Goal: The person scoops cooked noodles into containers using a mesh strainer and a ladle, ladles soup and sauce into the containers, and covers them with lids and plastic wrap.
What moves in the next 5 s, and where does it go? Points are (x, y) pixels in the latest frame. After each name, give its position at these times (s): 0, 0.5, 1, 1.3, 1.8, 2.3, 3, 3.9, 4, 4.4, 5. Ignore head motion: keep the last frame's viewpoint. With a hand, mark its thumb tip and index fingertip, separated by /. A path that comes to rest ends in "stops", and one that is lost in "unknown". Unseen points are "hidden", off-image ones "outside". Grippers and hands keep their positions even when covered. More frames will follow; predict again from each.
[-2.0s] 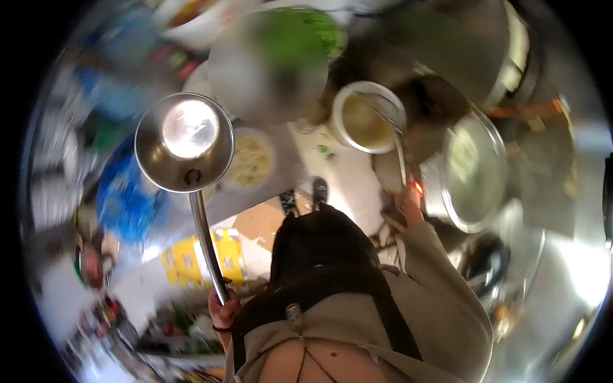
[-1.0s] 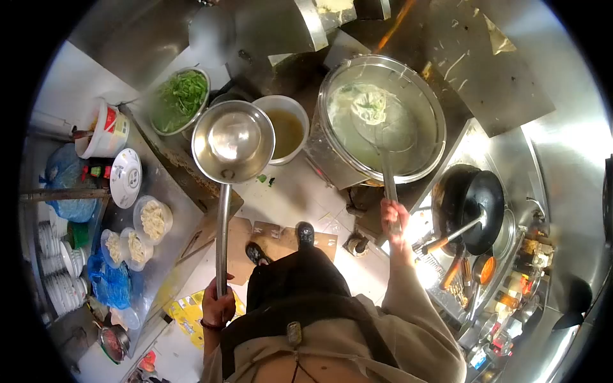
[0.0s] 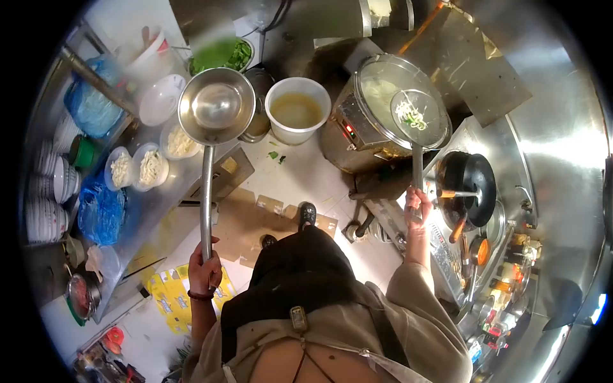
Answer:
large steel ladle: (212, 137) (146, 170) (83, 220) (85, 216) (96, 193) (128, 138) (136, 95) (130, 82) (128, 79) (121, 80) (85, 189)
mesh strainer with steel handle: (418, 139) (416, 139) (249, 81) (187, 114) (219, 88) (308, 103) (292, 100) stops
sauce ladle with orange handle: (146, 36) (146, 36) (146, 36) (146, 36) (146, 36) (146, 36) (147, 38) (155, 30) (155, 28) (154, 23) (144, 107)
clump of cooked noodles with greens: (412, 115) (407, 120) (195, 85) (149, 145) (149, 168) stops
left hand: (217, 260)/(217, 239) (184, 283)/(179, 266) (145, 290)/(136, 280) (142, 281)/(129, 276) (147, 263)/(139, 252) (148, 216)/(149, 203) (149, 149)/(152, 142) (142, 118)/(150, 114) (139, 113)/(147, 109) (136, 107)/(143, 104) (122, 234)/(123, 227)
right hand: (419, 191)/(414, 186) (407, 195)/(403, 194) (289, 241)/(278, 211) (218, 245)/(206, 217) (230, 225)/(225, 198) (294, 99)/(293, 102) (146, 29)/(154, 25) (173, 8)/(181, 5) (175, 6)/(183, 5) outside (170, 57)/(178, 59)

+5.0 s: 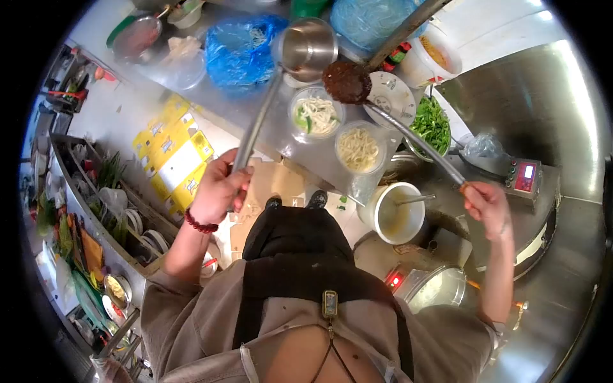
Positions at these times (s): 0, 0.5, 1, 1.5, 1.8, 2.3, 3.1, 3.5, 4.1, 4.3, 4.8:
large steel ladle: (287, 67) (219, 81) (291, 84) (431, 82) (434, 83) (437, 84) (304, 61) (201, 40) (204, 34) (205, 31) (244, 42)
sauce ladle with orange handle: (402, 129) (375, 135) (414, 135) (482, 88) (447, 69) (469, 82) (409, 101) (355, 81) (360, 81) (365, 92) (374, 148)
left hand: (251, 171)/(256, 157) (199, 183)/(204, 169) (232, 182)/(240, 168) (383, 137)/(385, 133) (410, 138)/(405, 135) (414, 129)/(411, 130) (248, 148)/(259, 138) (178, 133)/(185, 123) (170, 131)/(181, 118) (168, 130)/(180, 116) (192, 141)/(201, 128)
right hand: (468, 188)/(463, 189) (416, 189)/(423, 181) (469, 199)/(461, 199) (512, 124)/(511, 130) (472, 77)/(477, 80) (498, 110)/(498, 120) (476, 153)/(469, 160) (387, 110)/(393, 111) (385, 119)/(392, 115) (391, 138)/(397, 131) (410, 217)/(414, 211)

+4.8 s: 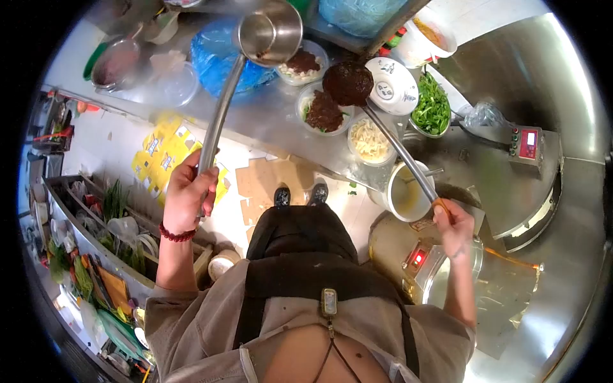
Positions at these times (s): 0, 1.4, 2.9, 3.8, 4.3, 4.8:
large steel ladle: (249, 52) (490, 269) (444, 179) (378, 114) (379, 92) (337, 51)
sauce ladle with orange handle: (391, 140) (451, 43) stops
left hand: (213, 171)/(219, 153) (424, 269)/(424, 264) (319, 226)/(321, 222) (239, 207)/(244, 204) (239, 207)/(245, 204) (219, 219)/(226, 216)
right hand: (438, 207)/(440, 200) (456, 287)/(452, 284) (444, 271)/(433, 261) (414, 201)/(405, 196) (427, 182)/(411, 176) (380, 114)/(374, 115)

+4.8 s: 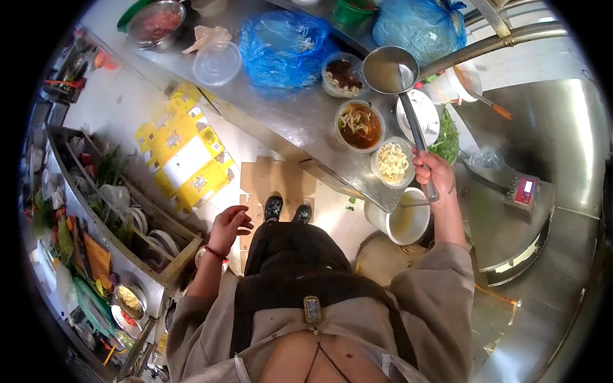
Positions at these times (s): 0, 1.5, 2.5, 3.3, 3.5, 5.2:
large steel ladle: (400, 89) (468, 210) (423, 159) (449, 321) (451, 315) hidden
left hand: (243, 211)/(248, 210) (294, 195)/(296, 195) (254, 211)/(259, 210) (359, 263)/(356, 260) (335, 266)/(332, 263) (142, 331)/(145, 327)
right hand: (422, 154)/(415, 153) (459, 285)/(451, 277) (420, 239)/(413, 237) (415, 339)/(419, 339) (414, 331)/(422, 332) unknown

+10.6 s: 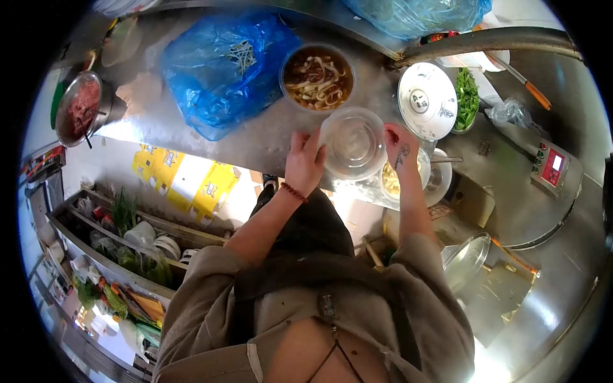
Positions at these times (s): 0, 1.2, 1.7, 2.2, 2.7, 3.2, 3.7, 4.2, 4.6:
clear round plastic lid: (352, 144) (336, 152) (336, 152) (336, 152) (336, 152) (336, 152) (339, 154) (337, 155) (332, 155)
clear round plastic lid: (352, 143) (316, 75) (322, 80) stops
clear round plastic lid: (352, 142) (315, 73) (320, 76) (321, 77) (328, 67) (407, 173) (358, 219) (359, 233) (353, 237)
left hand: (322, 148)/(319, 129) (278, 72)/(275, 71) (284, 73)/(282, 67) (292, 53)/(291, 49) (290, 48)/(288, 41) (353, 101)/(361, 64) (313, 136)/(309, 130) (303, 148)/(303, 141) (303, 133)/(303, 130)
right hand: (386, 132)/(386, 126) (350, 60)/(354, 58) (358, 71)/(358, 68) (350, 63)/(350, 58) (367, 50)/(366, 45) (430, 167)/(430, 159) (368, 176)/(360, 177) (350, 184)/(353, 180) (345, 185)/(345, 180)

